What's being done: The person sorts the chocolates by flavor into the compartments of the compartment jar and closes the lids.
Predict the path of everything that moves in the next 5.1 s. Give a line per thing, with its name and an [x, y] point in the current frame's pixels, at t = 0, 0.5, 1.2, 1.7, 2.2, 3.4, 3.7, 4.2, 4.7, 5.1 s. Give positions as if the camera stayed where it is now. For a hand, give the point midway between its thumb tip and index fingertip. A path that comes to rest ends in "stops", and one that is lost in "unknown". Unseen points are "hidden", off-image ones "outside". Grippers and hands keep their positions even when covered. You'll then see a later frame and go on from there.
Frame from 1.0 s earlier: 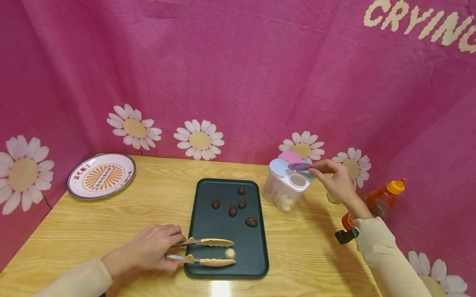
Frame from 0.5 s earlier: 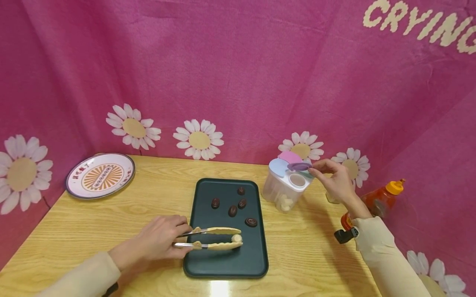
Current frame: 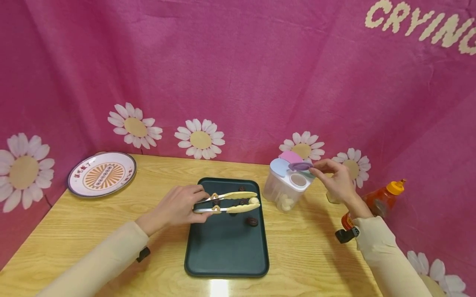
metal tongs with cream tips: [216, 204] [243, 183] [264, 178] [262, 179] [227, 184] [148, 199] [145, 205] [144, 208] stops
white chocolate ball: [254, 201] [281, 179] [300, 176] hidden hidden hidden hidden hidden hidden hidden
left hand: [214, 205] [241, 186] [260, 181] [256, 182] [226, 185] [150, 200] [146, 205] [145, 211] [152, 193] [195, 180]

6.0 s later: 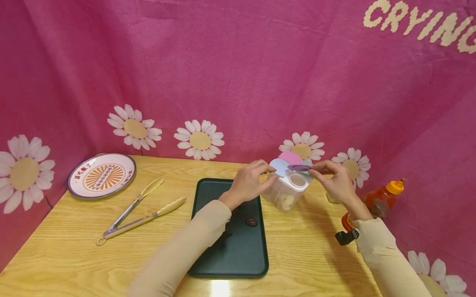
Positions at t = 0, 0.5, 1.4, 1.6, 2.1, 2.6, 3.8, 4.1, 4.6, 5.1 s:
left hand: [277, 174] [295, 167] [296, 183] [296, 184] [296, 185] [301, 187] [287, 178] [282, 174] [277, 169] [289, 182]
right hand: [311, 170] [311, 170] [307, 183] [306, 184] [306, 187] [310, 174] [312, 175] [311, 183] [302, 188] [303, 186]

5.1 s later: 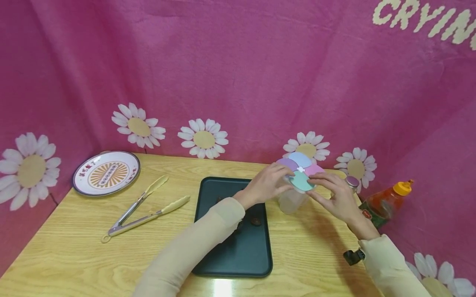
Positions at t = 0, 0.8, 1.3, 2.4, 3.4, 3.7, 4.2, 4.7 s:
left hand: [294, 182] [293, 184] [294, 180] [299, 164] [237, 179] [208, 186] [165, 195] [148, 209]
right hand: [308, 186] [304, 186] [305, 182] [314, 168] stops

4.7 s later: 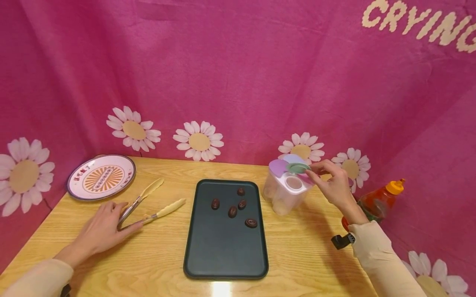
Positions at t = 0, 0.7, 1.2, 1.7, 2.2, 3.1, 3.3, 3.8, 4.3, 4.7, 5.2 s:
metal tongs with cream tips: [141, 210] [142, 210] [145, 198] [164, 196] [176, 208] [182, 209] [183, 209] [189, 201] [217, 185] [245, 185] [258, 181]
dark oval chocolate: [215, 204] [215, 204] [215, 204] [215, 204] [215, 204] [215, 203] [216, 202] [223, 193] [257, 178] [285, 179] [296, 177]
left hand: [143, 212] [143, 218] [147, 201] [162, 200] [176, 209] [183, 210] [184, 209] [189, 203] [218, 188] [244, 187] [256, 182]

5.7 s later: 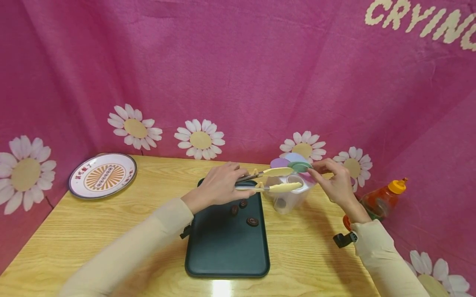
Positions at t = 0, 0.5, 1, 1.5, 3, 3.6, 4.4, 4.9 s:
metal tongs with cream tips: [258, 181] [228, 185] [203, 198] [200, 211] [223, 182] [256, 180] [258, 181] [230, 185]
dark oval chocolate: [234, 210] [234, 210] [234, 210] [234, 210] [262, 175] [292, 176] hidden hidden
left hand: [253, 182] [226, 186] [202, 198] [200, 210] [222, 184] [250, 183] [253, 183] [228, 187]

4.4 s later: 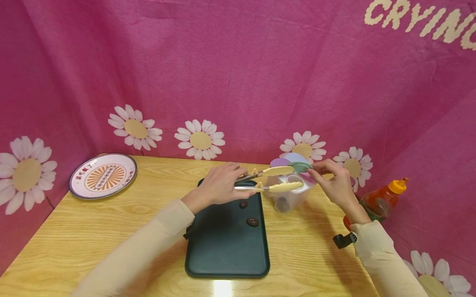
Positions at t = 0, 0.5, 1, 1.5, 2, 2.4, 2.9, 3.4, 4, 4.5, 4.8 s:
metal tongs with cream tips: [258, 181] [230, 185] [215, 199] [210, 206] [211, 205] [214, 202] [231, 185] [254, 180] [260, 180] [247, 182] [232, 190]
dark oval chocolate: [243, 204] [243, 204] [243, 204] [243, 204] [244, 203] [247, 199] [267, 180] [291, 176] [296, 177] hidden hidden
left hand: [253, 183] [228, 187] [214, 200] [210, 207] [212, 206] [214, 204] [227, 188] [247, 182] [255, 181] [241, 184] [228, 191]

